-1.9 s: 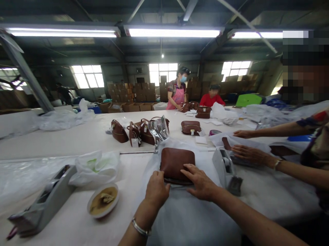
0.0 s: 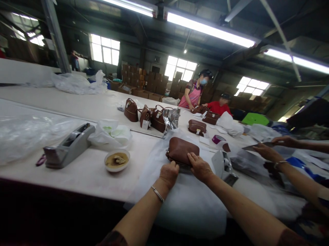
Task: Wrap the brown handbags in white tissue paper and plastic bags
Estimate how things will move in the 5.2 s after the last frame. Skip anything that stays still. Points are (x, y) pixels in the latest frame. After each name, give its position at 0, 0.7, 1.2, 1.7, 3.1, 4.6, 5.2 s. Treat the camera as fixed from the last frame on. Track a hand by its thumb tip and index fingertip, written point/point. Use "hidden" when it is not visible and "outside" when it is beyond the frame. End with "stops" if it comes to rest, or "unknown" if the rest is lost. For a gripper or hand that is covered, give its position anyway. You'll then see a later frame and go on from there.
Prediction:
brown leather handbag: (183, 151) (185, 151) (184, 153) (185, 156) (187, 158) (187, 161) (186, 166)
white tissue paper sheet: (184, 183) (184, 183) (184, 183) (184, 183) (184, 183) (198, 144) (193, 145)
left hand: (176, 168)/(177, 170) (175, 169)/(175, 172) (174, 169)/(175, 172) (167, 171)/(168, 171) (188, 151)/(186, 144) (193, 149)/(186, 145) (194, 153)/(185, 149)
right hand: (194, 167)/(188, 154) (196, 167)/(190, 154) (194, 170)/(189, 157) (195, 175)/(188, 161) (195, 144)/(192, 142) (189, 134)/(191, 136) (191, 132)/(192, 134)

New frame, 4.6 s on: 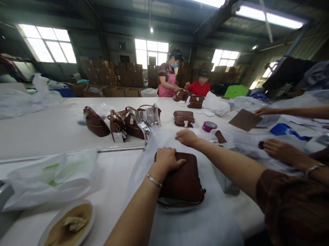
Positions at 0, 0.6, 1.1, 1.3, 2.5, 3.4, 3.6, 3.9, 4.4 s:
brown leather handbag: (181, 178) (181, 187) (179, 183) (177, 180) (171, 184) stops
white tissue paper sheet: (190, 149) (184, 153) (179, 151) (172, 146) (188, 156) (174, 178) (174, 175) (175, 177) (173, 172)
left hand: (186, 160)/(175, 155) (187, 167)/(175, 161) (186, 167)/(175, 161) (185, 167)/(176, 158) (169, 151)/(177, 146) (142, 190)/(147, 191) (138, 193)/(143, 196) (139, 194)/(143, 192) (145, 162)/(139, 157)
right hand: (176, 138)/(178, 138) (177, 135)/(180, 135) (177, 135)/(179, 137) (178, 143)/(178, 144) (177, 173)/(177, 175) (189, 189)/(183, 189) (187, 190)/(180, 187) (188, 191)/(178, 186) (188, 189)/(177, 186)

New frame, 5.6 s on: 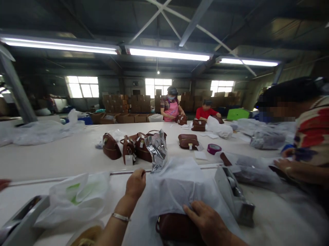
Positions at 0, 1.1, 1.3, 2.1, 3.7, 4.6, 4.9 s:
white tissue paper sheet: (179, 191) (199, 195) (201, 196) (184, 194) (175, 197) (194, 203) (195, 201)
left hand: (147, 175)/(149, 176) (193, 214)/(193, 191) (199, 227)/(194, 193) (203, 232)/(198, 200) (151, 186)/(150, 183) (186, 220)/(188, 204) (186, 219)/(188, 203)
right hand: (193, 213)/(184, 208) (225, 200)/(226, 201) (227, 202)/(231, 207) (208, 216)/(197, 210) (178, 217)/(172, 198) outside/(226, 241) outside

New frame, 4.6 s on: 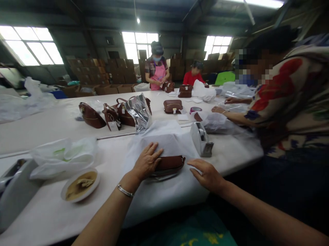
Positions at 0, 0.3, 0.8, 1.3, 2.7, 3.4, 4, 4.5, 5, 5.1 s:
white tissue paper sheet: (167, 148) (168, 147) (170, 148) (172, 152) (167, 149) (161, 159) (157, 159) (154, 156) stops
left hand: (160, 159)/(162, 150) (160, 159)/(163, 149) (159, 158)/(162, 149) (160, 158)/(162, 149) (158, 160)/(162, 151) (157, 159)/(162, 152) (127, 180)/(135, 162) (120, 158)/(122, 164) (114, 158)/(116, 161) (114, 153)/(113, 147)
right hand: (191, 170)/(186, 165) (213, 190)/(207, 186) (205, 200)/(202, 197) (219, 200)/(220, 205) (192, 168)/(176, 160) (164, 150)/(165, 151) (162, 150)/(165, 151) (165, 148)/(167, 152) (164, 147)/(169, 153) (162, 147)/(169, 153)

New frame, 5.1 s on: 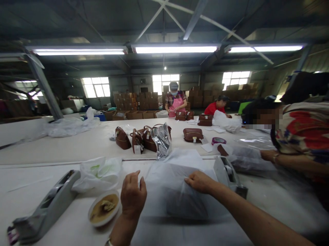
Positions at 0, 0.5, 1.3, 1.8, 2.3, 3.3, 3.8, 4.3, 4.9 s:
white tissue paper sheet: (178, 190) (180, 188) (175, 187) (175, 186) (176, 186) (176, 185) (179, 185) (183, 187) (185, 183)
left hand: (142, 178)/(141, 171) (162, 183)/(161, 186) (152, 175)/(152, 173) (149, 165)/(150, 164) (154, 174)/(166, 173) (143, 177)/(145, 180) (190, 203)/(191, 187) (186, 200)/(188, 186) (185, 198)/(190, 184)
right hand: (185, 179)/(192, 188) (185, 179)/(191, 189) (185, 176)/(191, 187) (185, 176)/(191, 184) (185, 176)/(191, 184) (185, 176)/(191, 183) (186, 177)/(191, 182) (215, 183)/(211, 184) (179, 192)/(175, 180)

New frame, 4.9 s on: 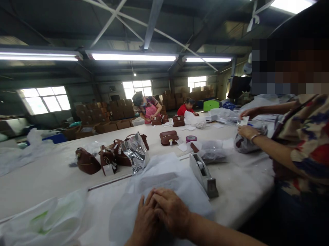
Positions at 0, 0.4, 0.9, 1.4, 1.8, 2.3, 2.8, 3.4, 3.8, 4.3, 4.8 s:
white tissue paper sheet: (162, 197) (159, 199) (154, 200) (155, 199) (156, 196) (162, 193) (161, 199) (158, 199) (160, 199) (159, 197) (158, 200)
left hand: (164, 214)/(168, 195) (161, 217)/(161, 194) (126, 185)/(123, 184) (127, 191)/(128, 189) (146, 173)/(146, 171) (156, 172)/(154, 183) (155, 178)/(152, 185) (143, 202)/(141, 192) (142, 196)/(140, 204) (141, 193)/(144, 186) (166, 212)/(163, 193)
right hand: (155, 212)/(150, 199) (155, 212)/(154, 191) (157, 214)/(153, 195) (158, 215)/(153, 194) (157, 216)/(153, 194) (155, 210)/(155, 187) (152, 206)/(156, 185) (153, 206)/(156, 186) (155, 204)/(159, 185) (157, 204)/(162, 183) (162, 203)/(162, 185)

